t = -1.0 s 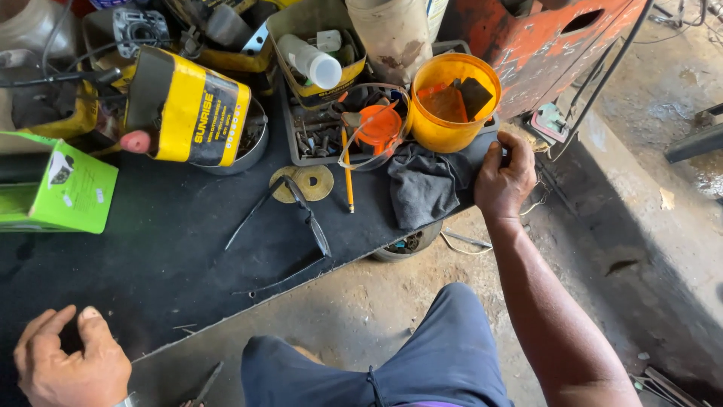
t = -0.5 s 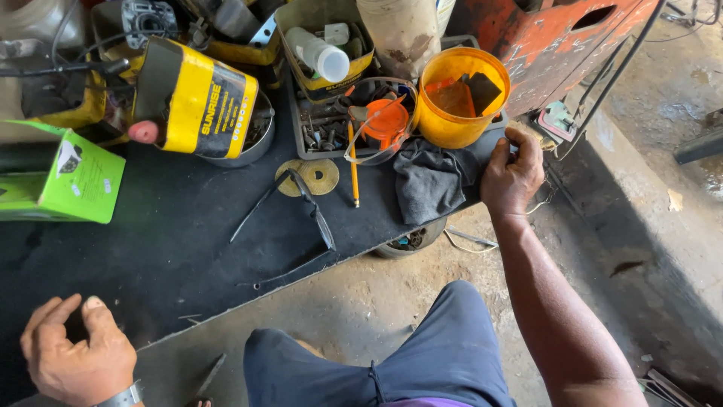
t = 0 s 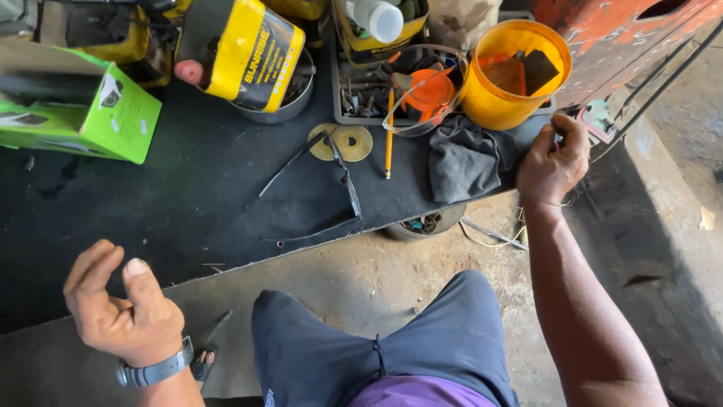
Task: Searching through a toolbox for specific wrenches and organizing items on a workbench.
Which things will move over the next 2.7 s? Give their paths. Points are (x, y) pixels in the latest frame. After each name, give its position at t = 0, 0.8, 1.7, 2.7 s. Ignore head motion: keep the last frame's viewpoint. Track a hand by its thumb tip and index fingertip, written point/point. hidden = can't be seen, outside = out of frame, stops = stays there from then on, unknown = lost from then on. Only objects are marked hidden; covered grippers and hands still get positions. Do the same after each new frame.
left hand: (132, 261)/(122, 251) (157, 271)/(154, 262) (178, 278)/(176, 270) (181, 279)/(179, 272)

